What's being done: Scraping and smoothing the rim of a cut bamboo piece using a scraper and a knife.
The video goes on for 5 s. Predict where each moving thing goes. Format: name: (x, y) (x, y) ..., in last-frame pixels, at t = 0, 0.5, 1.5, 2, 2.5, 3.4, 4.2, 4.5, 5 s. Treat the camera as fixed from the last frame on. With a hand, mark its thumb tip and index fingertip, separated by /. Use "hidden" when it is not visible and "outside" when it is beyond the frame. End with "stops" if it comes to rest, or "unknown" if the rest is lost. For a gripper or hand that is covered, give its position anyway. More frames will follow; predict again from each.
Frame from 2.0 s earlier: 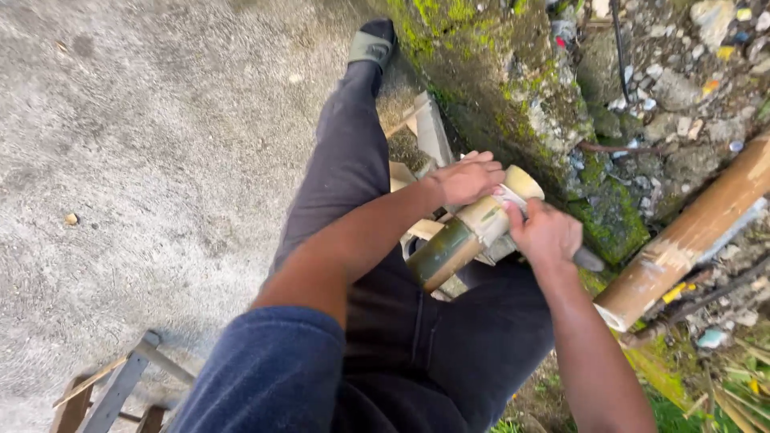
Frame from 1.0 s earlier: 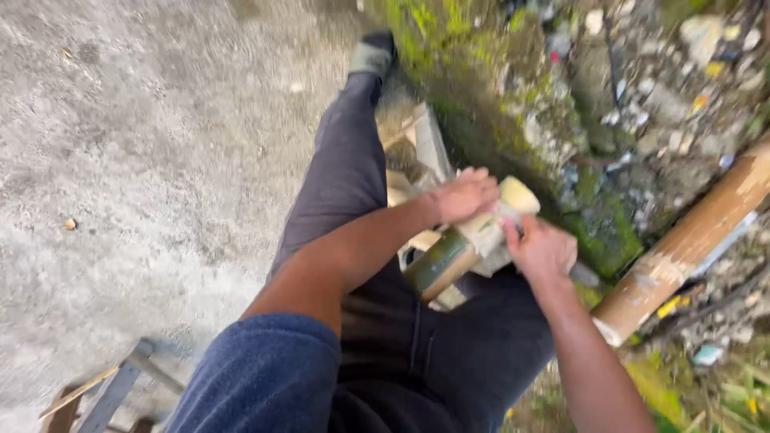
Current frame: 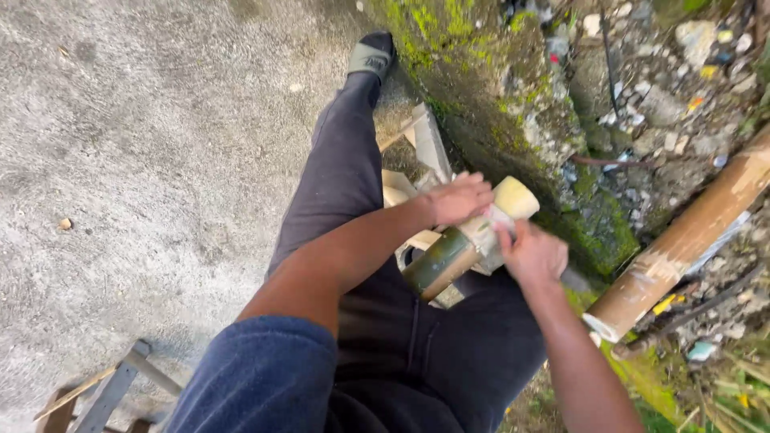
knife with dark handle: (517, 236) (525, 225) (523, 225) (510, 238) (522, 224) (507, 237) (534, 220) (547, 227) (549, 223)
left hand: (487, 214)/(487, 207) (489, 212)/(489, 204) (483, 210)/(484, 201) (477, 215)/(480, 206) (487, 202)/(486, 195) (476, 217)/(476, 209) (500, 206)/(499, 196) (527, 191)/(514, 178) (524, 205)/(492, 188)
right hand: (502, 223)/(520, 231) (503, 226)/(519, 230) (498, 219)/(517, 226) (493, 227)/(512, 233) (497, 219)/(518, 229) (486, 227)/(511, 237) (509, 214)/(529, 225) (523, 218)/(546, 234) (513, 210)/(536, 207)

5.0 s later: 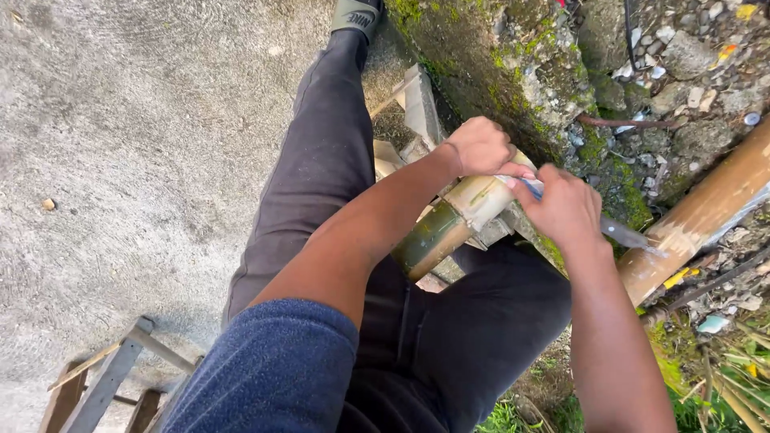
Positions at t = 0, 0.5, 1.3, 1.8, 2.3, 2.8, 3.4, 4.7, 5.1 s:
knife with dark handle: (553, 198) (537, 189) (539, 191) (530, 197) (533, 189) (518, 205) (526, 203) (527, 200) (533, 186)
left hand: (526, 179)/(492, 159) (503, 170)/(496, 157) (496, 168)/(495, 160) (488, 172)/(488, 165) (490, 172)/(487, 167) (476, 180)/(475, 174) (481, 174)/(480, 171) (480, 179)/(480, 174) (484, 175)/(481, 169)
right hand: (514, 184)/(540, 181) (503, 178)/(528, 182) (504, 176)/(527, 182) (505, 183)/(520, 185) (504, 184)/(521, 186) (489, 196)/(509, 202) (499, 190)/(515, 193) (493, 193)/(513, 199) (500, 185)/(518, 188)

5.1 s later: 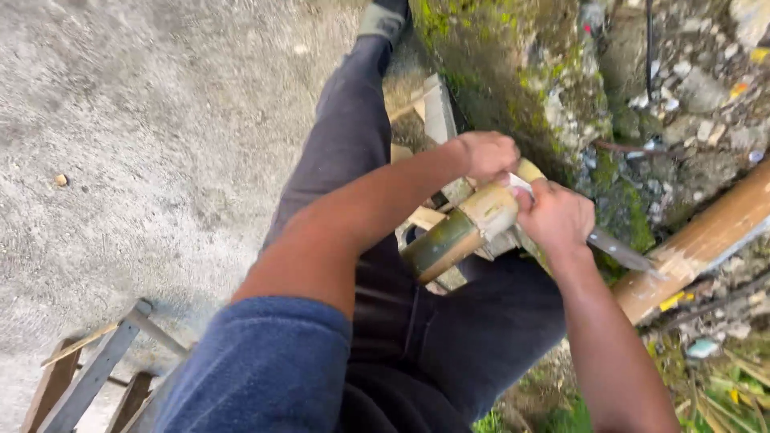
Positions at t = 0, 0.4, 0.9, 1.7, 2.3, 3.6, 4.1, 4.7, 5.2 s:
knife with dark handle: (545, 202) (537, 209) (540, 216) (527, 220) (524, 220) (525, 228) (516, 230) stops
left hand: (498, 188)/(494, 181) (492, 191)/(487, 184) (490, 194)/(488, 190) (488, 197)/(488, 190) (487, 200)/(482, 194) (484, 201)/(481, 194) (479, 203)/(476, 197) (476, 210)/(475, 201) (477, 209)/(472, 198)
right hand: (513, 199)/(530, 203) (512, 199)/(530, 204) (510, 206)/(526, 212) (507, 206)/(524, 213) (504, 210)/(519, 215) (493, 215)/(509, 216) (501, 212)/(516, 214) (494, 214)/(509, 217) (494, 214)/(512, 221)

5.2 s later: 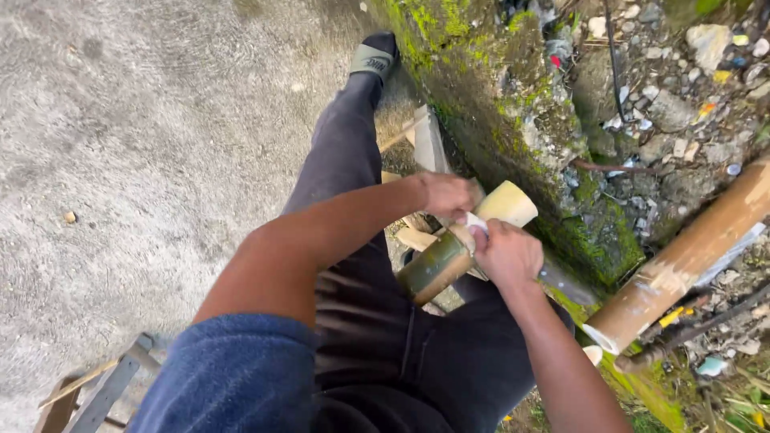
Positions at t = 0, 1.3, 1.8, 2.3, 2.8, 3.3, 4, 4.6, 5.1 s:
knife with dark handle: (499, 243) (543, 210) (521, 236) (515, 236) (512, 242) (527, 235) (525, 226) (519, 230) (511, 242)
left hand: (463, 224)/(459, 214) (495, 192)/(491, 183) (472, 215)/(468, 212) (470, 214)/(467, 209) (472, 219)/(469, 213) (485, 205)/(484, 200) (483, 201)/(480, 191) (477, 209)/(476, 203) (471, 222)/(466, 214)
right hand: (478, 228)/(496, 234) (510, 199)/(528, 206) (494, 221)/(512, 224) (489, 225)/(505, 231) (488, 230)/(505, 234) (502, 222)/(514, 226) (497, 217)/(513, 221) (488, 219)/(505, 225) (488, 227)/(506, 228)

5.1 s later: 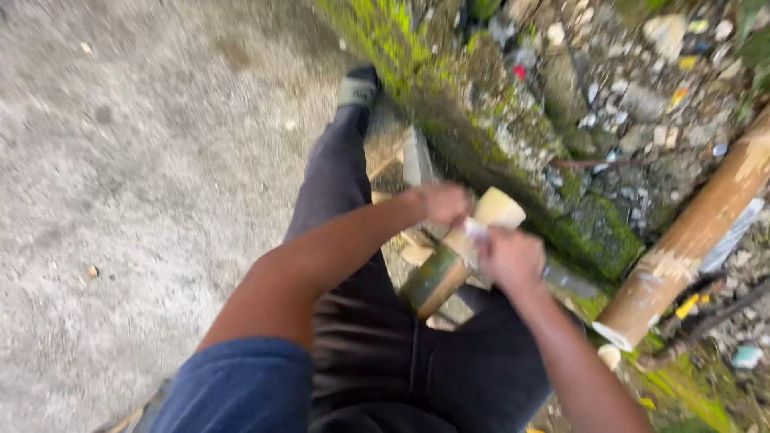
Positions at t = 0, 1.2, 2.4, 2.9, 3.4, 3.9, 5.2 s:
knife with dark handle: (503, 247) (631, 316) (602, 275) (588, 279) (573, 275) (560, 278) (562, 264)
short half-peeled bamboo piece: (458, 254) (498, 267) (470, 254) (498, 265) (503, 267) (502, 268) (507, 277)
left hand: (463, 231)/(458, 224) (539, 218)/(522, 205) (524, 178)/(491, 179) (488, 307)/(480, 275) (508, 272)/(513, 256) (502, 283)/(478, 264) (524, 308)/(490, 252)
right hand: (478, 234)/(497, 233) (686, 296)/(657, 292) (622, 247)/(613, 252) (614, 248)/(604, 253) (608, 243)/(590, 246) (593, 259)/(569, 255) (559, 252)/(561, 266)

